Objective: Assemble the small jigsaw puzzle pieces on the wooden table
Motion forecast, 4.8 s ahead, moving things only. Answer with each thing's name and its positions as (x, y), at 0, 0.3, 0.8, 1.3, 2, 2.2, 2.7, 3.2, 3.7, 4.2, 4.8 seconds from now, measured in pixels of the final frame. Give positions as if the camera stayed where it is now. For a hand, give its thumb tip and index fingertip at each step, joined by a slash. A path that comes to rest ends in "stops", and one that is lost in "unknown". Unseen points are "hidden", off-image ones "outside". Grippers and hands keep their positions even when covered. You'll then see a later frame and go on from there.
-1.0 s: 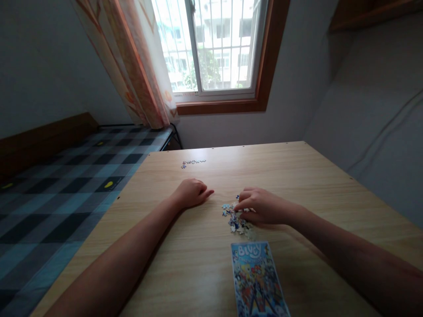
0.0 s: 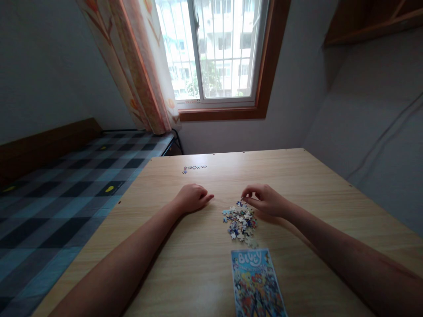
small jigsaw piece: (243, 198) (253, 187) (241, 191) (233, 195) (227, 196) (219, 198) (219, 194) (220, 190) stops
left hand: (213, 195)/(201, 203) (212, 195)/(201, 203) (212, 196)/(201, 203) (216, 198)/(211, 201) (225, 201)/(227, 200) (220, 199)/(216, 202) (219, 196)/(216, 200) (219, 195)/(220, 196) (226, 210)/(215, 212) (225, 209)/(211, 211) (224, 206)/(210, 209)
right hand: (245, 199)/(243, 201) (255, 187)/(252, 189) (253, 191)/(244, 191) (243, 199)/(236, 199) (239, 211)/(235, 207) (239, 211)/(235, 208) (239, 209)/(235, 207) (251, 187)/(250, 188) (248, 193)/(246, 194) (259, 238)/(258, 240) (255, 240)/(258, 242)

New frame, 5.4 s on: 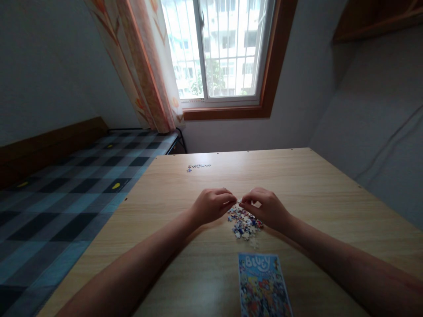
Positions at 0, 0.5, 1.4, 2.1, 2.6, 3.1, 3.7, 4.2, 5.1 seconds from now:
small jigsaw piece: (224, 189) (224, 189) (223, 188) (197, 191) (193, 171) stops
small jigsaw piece: (239, 202) (226, 194) (207, 183) (207, 183) (207, 183) (207, 183) (207, 183) (207, 183) (203, 176)
left hand: (235, 203)/(236, 205) (198, 181)/(195, 184) (220, 197)/(223, 192) (193, 195)/(196, 197) (198, 179)/(195, 175) (198, 179)/(193, 173) (198, 177)/(193, 175) (197, 177)/(192, 174) (215, 190)/(208, 190)
right hand: (240, 205)/(243, 208) (268, 177)/(267, 179) (262, 188)/(256, 189) stops

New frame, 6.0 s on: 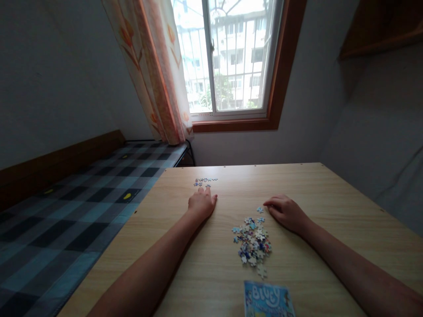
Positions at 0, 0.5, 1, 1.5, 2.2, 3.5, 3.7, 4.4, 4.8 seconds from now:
pale blue jigsaw piece: (260, 210) (260, 210) (260, 210) (260, 210) (245, 206) (223, 193) (222, 193) (211, 189) (211, 189)
left hand: (215, 195)/(208, 190) (213, 192)/(206, 187) (212, 191)/(204, 186) (212, 191)/(204, 186) (240, 214)/(244, 208) (228, 204)/(224, 200) (226, 203)/(221, 198) (216, 200)/(210, 197) (216, 199)/(209, 197)
right hand: (270, 208)/(264, 208) (269, 207)/(264, 208) (268, 207)/(263, 208) (270, 207)/(263, 208) (258, 212)/(250, 202) (262, 210)/(257, 210) stops

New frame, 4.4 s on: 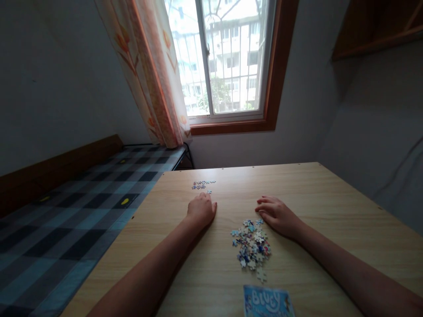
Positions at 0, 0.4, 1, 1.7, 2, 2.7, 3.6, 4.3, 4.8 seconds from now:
left hand: (215, 203)/(208, 200) (214, 202)/(208, 200) (216, 202)/(209, 195) (213, 195)/(207, 189) (214, 195)/(207, 189) (210, 195)/(202, 190) (217, 195)/(211, 197) (234, 225)/(221, 223) (234, 227)/(220, 223)
right hand: (261, 212)/(255, 213) (261, 213)/(255, 213) (262, 213)/(256, 213) (261, 212)/(255, 213) (262, 212)/(255, 213) (262, 212)/(255, 213) (264, 211)/(254, 203) (267, 214)/(254, 206) (261, 225)/(251, 204)

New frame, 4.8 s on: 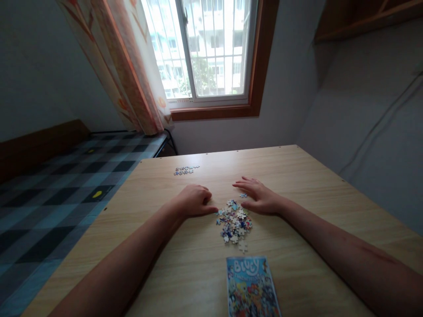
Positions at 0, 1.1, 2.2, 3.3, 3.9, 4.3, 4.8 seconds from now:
light blue jigsaw piece: (220, 212) (219, 205) stops
left hand: (217, 210)/(203, 207) (215, 204)/(203, 207) stops
right hand: (243, 205)/(233, 186) (254, 202)/(242, 198) (246, 210)/(242, 207) (242, 202)/(240, 200) (232, 212)/(226, 211) (236, 197)/(233, 198) (233, 211)/(227, 206)

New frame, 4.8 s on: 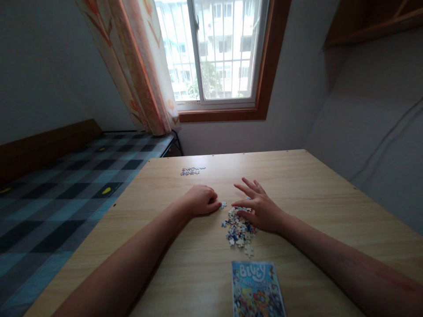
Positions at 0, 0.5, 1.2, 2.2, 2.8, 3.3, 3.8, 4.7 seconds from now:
light blue jigsaw piece: (223, 204) (223, 204) (220, 193) (213, 182) (203, 173) stops
left hand: (219, 205)/(210, 208) (219, 204)/(210, 208) (219, 196)/(218, 195) (215, 193)/(214, 189) (208, 181)/(204, 177) (209, 179)/(203, 178) (210, 179)/(203, 178) (219, 184)/(216, 188)
right hand: (239, 213)/(233, 208) (241, 202)/(237, 203) (251, 190)/(250, 194) (252, 191)/(247, 196) (248, 194)/(246, 199) (247, 194)/(246, 200) (247, 194)/(246, 200) (250, 199)/(245, 201)

